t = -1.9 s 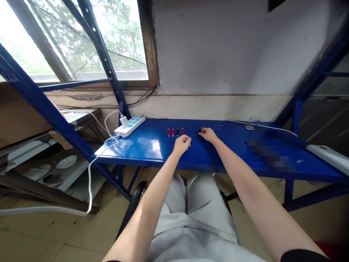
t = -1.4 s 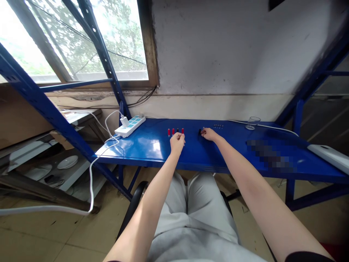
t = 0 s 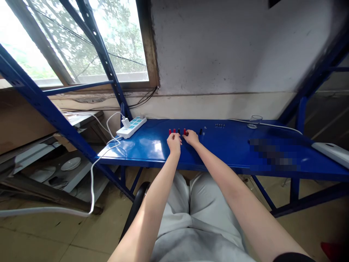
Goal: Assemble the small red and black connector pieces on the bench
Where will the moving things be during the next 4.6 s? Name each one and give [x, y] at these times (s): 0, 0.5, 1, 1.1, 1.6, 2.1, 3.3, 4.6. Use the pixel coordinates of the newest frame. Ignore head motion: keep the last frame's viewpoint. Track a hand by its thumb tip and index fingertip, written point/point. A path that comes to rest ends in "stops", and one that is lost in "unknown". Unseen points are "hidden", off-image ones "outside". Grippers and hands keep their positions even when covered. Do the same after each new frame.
red connector sleeve: [185, 132] [192, 138] [192, 135] [192, 136] [190, 136] [186, 137] [190, 141] [201, 133]
left hand: [178, 134]/[180, 137] [189, 135]/[189, 135] [189, 135]/[189, 134] [190, 135]/[189, 134] [186, 131]/[187, 139] [183, 131]/[184, 137] [189, 136]/[189, 138] [190, 137]/[190, 139]
right hand: [183, 135]/[184, 135] [192, 139]/[189, 137] [194, 136]/[191, 134] [195, 134]/[192, 134] [195, 135]/[192, 132] [189, 141]/[188, 140] [188, 143]/[190, 143] [200, 135]/[202, 136]

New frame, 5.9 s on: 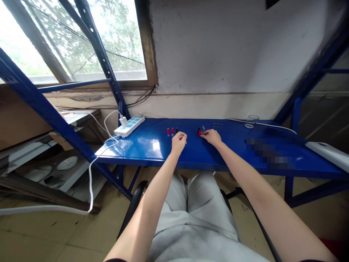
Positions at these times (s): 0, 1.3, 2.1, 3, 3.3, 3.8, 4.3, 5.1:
black connector sleeve: [177, 130] [177, 131] [179, 134] [184, 134] [176, 133] [183, 136] [192, 139] [200, 137]
left hand: [186, 135]/[187, 138] [169, 132]/[171, 134] unknown
right hand: [201, 136]/[203, 136] [178, 136]/[179, 131] [180, 135]/[180, 136] [190, 131]/[190, 139] [193, 130]/[192, 140] [186, 137]/[187, 141] [191, 142]/[193, 143] [200, 137]/[203, 138]

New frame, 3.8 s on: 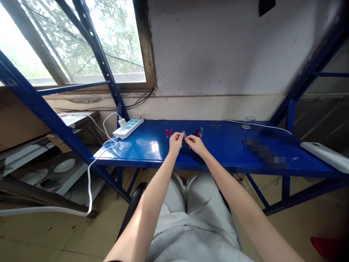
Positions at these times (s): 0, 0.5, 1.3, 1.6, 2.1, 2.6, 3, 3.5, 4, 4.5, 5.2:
black connector sleeve: [182, 138] [191, 140] [198, 138] [197, 138] [197, 138] [197, 138] [197, 138] [197, 138] hidden hidden hidden
red connector sleeve: [171, 132] [171, 132] [171, 132] [171, 132] [171, 132] [171, 132] [171, 132] [171, 132] [171, 132] [172, 132] [181, 136]
clear plastic connector insert: [184, 135] [192, 138] hidden hidden [203, 136] [205, 134] stops
left hand: [183, 133]/[183, 137] [190, 137]/[191, 138] [189, 138]/[191, 138] [188, 138]/[191, 139] [189, 139]/[191, 140] [189, 139]/[192, 140] [188, 138]/[191, 141] [167, 134]/[170, 135] [174, 138]/[171, 128] [173, 135]/[172, 128] [179, 134]/[180, 134]
right hand: [185, 139]/[186, 142] [189, 143]/[191, 144] [199, 138]/[201, 139] [197, 138]/[199, 138] [199, 139]/[203, 140] [201, 138]/[204, 140] [201, 138]/[204, 139] [209, 134]/[208, 137] [187, 134]/[185, 135] [186, 137]/[184, 139] [187, 133]/[187, 140]

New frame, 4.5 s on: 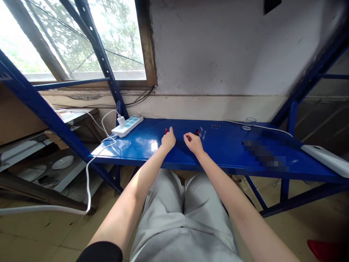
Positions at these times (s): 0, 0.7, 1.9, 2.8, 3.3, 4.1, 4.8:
red connector sleeve: [171, 132] [179, 136] [182, 136] [184, 137] [183, 138] [185, 138] [185, 141]
left hand: [172, 135]/[171, 127] [178, 134]/[179, 133] [179, 133]/[179, 135] [181, 135]/[180, 142] [181, 134]/[179, 141] [183, 136]/[183, 139] [183, 136]/[181, 144]
right hand: [185, 136]/[183, 139] [186, 133]/[186, 140] [186, 136]/[187, 141] [188, 137]/[189, 141] [188, 139]/[189, 142] [188, 136]/[189, 144] [188, 144]/[193, 146]

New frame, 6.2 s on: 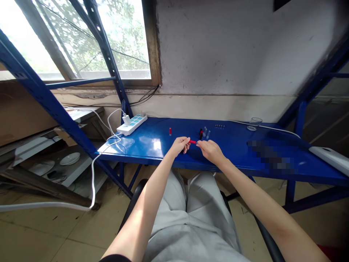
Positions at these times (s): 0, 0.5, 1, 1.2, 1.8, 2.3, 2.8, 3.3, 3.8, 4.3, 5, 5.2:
red connector sleeve: [193, 142] [193, 141] [190, 138] [194, 143] [194, 142] [199, 135] [202, 137] stops
clear plastic connector insert: hidden [198, 142] [201, 138] [200, 140] [196, 140] [209, 138] stops
left hand: [191, 137]/[189, 145] [191, 137]/[189, 144] [188, 136]/[187, 140] [192, 140]/[191, 141] [194, 139]/[193, 140] [202, 134]/[199, 136] [204, 138]/[201, 139] [204, 139]/[200, 140] [204, 140]/[199, 141] [194, 133]/[191, 131] [172, 126]/[172, 120] [173, 128]/[172, 128]
right hand: [198, 146]/[197, 145] [200, 145]/[197, 143] [207, 142]/[204, 142] [205, 142]/[204, 143] [196, 146]/[198, 149] [207, 141]/[206, 143] [207, 139]/[207, 142] [207, 140]/[208, 141] [206, 140]/[207, 141] [208, 142]/[210, 141] [198, 140]/[198, 145] [192, 141]/[193, 146]

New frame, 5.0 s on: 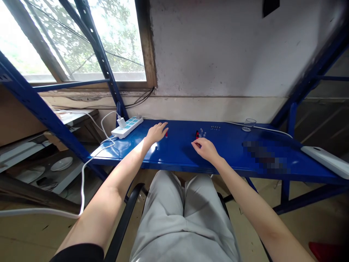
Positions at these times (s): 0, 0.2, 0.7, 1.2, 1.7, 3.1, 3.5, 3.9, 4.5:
red connector sleeve: [166, 134] [167, 134] [170, 134] [173, 138] [169, 137] [164, 135] [183, 139] [197, 142] [198, 145]
clear plastic connector insert: hidden hidden [175, 134] [177, 139] [174, 137] [181, 135] [208, 138] [205, 143] [204, 145]
left hand: [168, 129]/[168, 123] [169, 131]/[168, 130] [168, 131]/[169, 133] [172, 134]/[173, 136] [165, 131]/[168, 138] [166, 132]/[165, 135] [186, 140]/[184, 140] [200, 143]/[198, 145] [195, 145]/[191, 142]
right hand: [193, 143]/[194, 147] [188, 144]/[189, 149] [179, 133]/[180, 139] [177, 135]/[178, 143] [176, 138]/[175, 140] [180, 140]/[180, 143] [205, 141]/[205, 145] [204, 144]/[203, 146] [205, 146]/[207, 146]

